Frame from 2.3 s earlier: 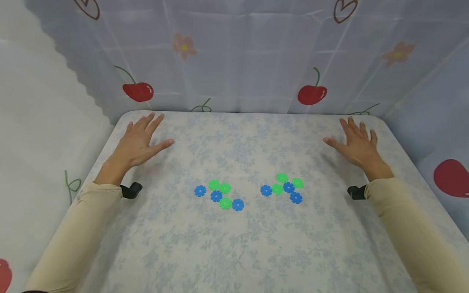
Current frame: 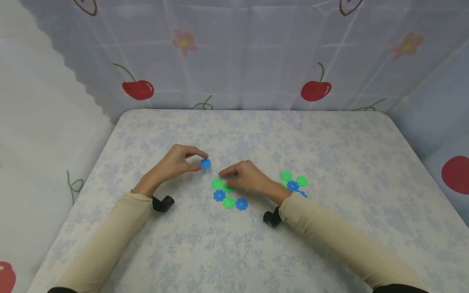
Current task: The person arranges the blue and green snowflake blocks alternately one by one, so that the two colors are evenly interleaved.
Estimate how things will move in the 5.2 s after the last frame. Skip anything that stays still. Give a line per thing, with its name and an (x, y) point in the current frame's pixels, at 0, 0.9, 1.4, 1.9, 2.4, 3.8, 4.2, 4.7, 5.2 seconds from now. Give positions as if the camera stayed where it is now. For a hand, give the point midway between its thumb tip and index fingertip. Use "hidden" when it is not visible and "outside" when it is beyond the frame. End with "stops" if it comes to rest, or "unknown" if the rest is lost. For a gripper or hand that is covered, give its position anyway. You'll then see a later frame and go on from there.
blue snowflake block: (206, 164) (232, 145) (231, 148) stops
green snowflake block: (229, 202) (229, 202) (228, 202) (225, 204) (226, 206) (238, 150) stops
left hand: (207, 163) (234, 145) (234, 147) stops
right hand: (224, 179) (228, 195) (227, 204) (228, 204) (227, 206) (240, 150) (240, 150) (240, 150) (235, 159)

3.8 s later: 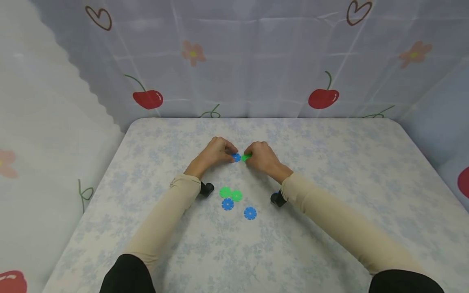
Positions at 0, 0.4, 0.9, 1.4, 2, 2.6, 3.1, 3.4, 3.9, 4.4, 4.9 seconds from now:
blue snowflake block: (250, 213) (250, 213) (250, 213) (250, 213) (250, 213) (250, 214) (251, 216) (251, 216) (252, 198) (254, 164) (256, 158)
left hand: (238, 157) (238, 156) (238, 157) (238, 156) (238, 156) (239, 156) (250, 157) stops
right hand: (247, 157) (247, 157) (247, 157) (242, 167) (248, 207) (249, 216) (250, 217) (251, 217) (252, 198) (256, 164) (257, 158)

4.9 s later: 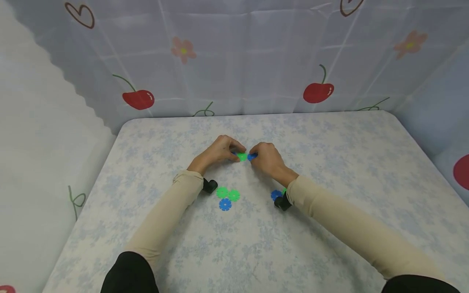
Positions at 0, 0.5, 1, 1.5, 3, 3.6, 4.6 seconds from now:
green snowflake block: (222, 192) (222, 192) (222, 192) (222, 192) (222, 191) (245, 178) (263, 157)
right hand: (253, 157) (253, 156) (253, 157) (235, 183) (223, 192) (245, 179) (264, 158)

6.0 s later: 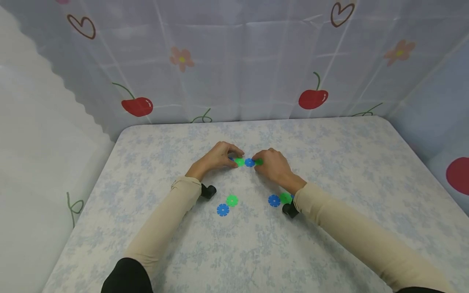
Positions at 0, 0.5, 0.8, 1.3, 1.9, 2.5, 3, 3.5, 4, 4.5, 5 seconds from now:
blue snowflake block: (223, 210) (223, 210) (223, 210) (223, 214) (222, 223) (237, 201) (266, 173) (273, 165) stops
left hand: (243, 161) (243, 161) (246, 161) (255, 162) stops
right hand: (256, 164) (242, 190) (231, 206) (222, 215) (225, 221) (238, 202) (264, 174) (273, 166) (271, 163) (270, 163) (261, 169)

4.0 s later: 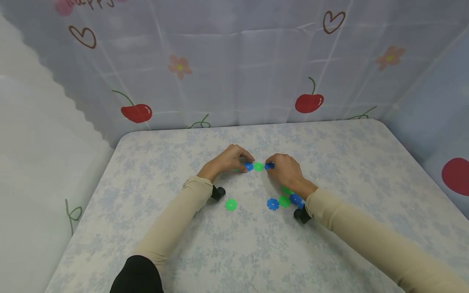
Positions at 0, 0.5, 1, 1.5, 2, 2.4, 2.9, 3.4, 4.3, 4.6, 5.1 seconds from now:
green snowflake block: (231, 205) (231, 205) (231, 205) (231, 205) (231, 206) (231, 211) (235, 213) (248, 210) (280, 167) stops
right hand: (269, 166) (268, 166) (259, 173) (240, 199) (232, 208) (232, 213) (236, 216) (250, 211) (280, 168) stops

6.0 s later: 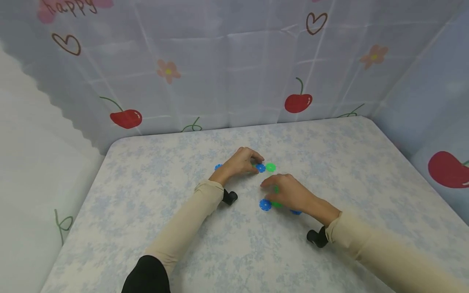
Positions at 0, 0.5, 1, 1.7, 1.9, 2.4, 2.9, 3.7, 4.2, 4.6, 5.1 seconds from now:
blue snowflake block: (265, 205) (266, 206) (266, 206) (264, 206) (268, 195) (280, 175) (281, 168) stops
left hand: (264, 167) (274, 166) (274, 166) (274, 166) (274, 166) (274, 166) (274, 166) (274, 166) (274, 167) (274, 166) (279, 166)
right hand: (265, 192) (264, 208) (265, 208) (264, 207) (269, 197) (281, 175) (282, 168) (282, 166) (283, 166) (293, 175) (299, 193)

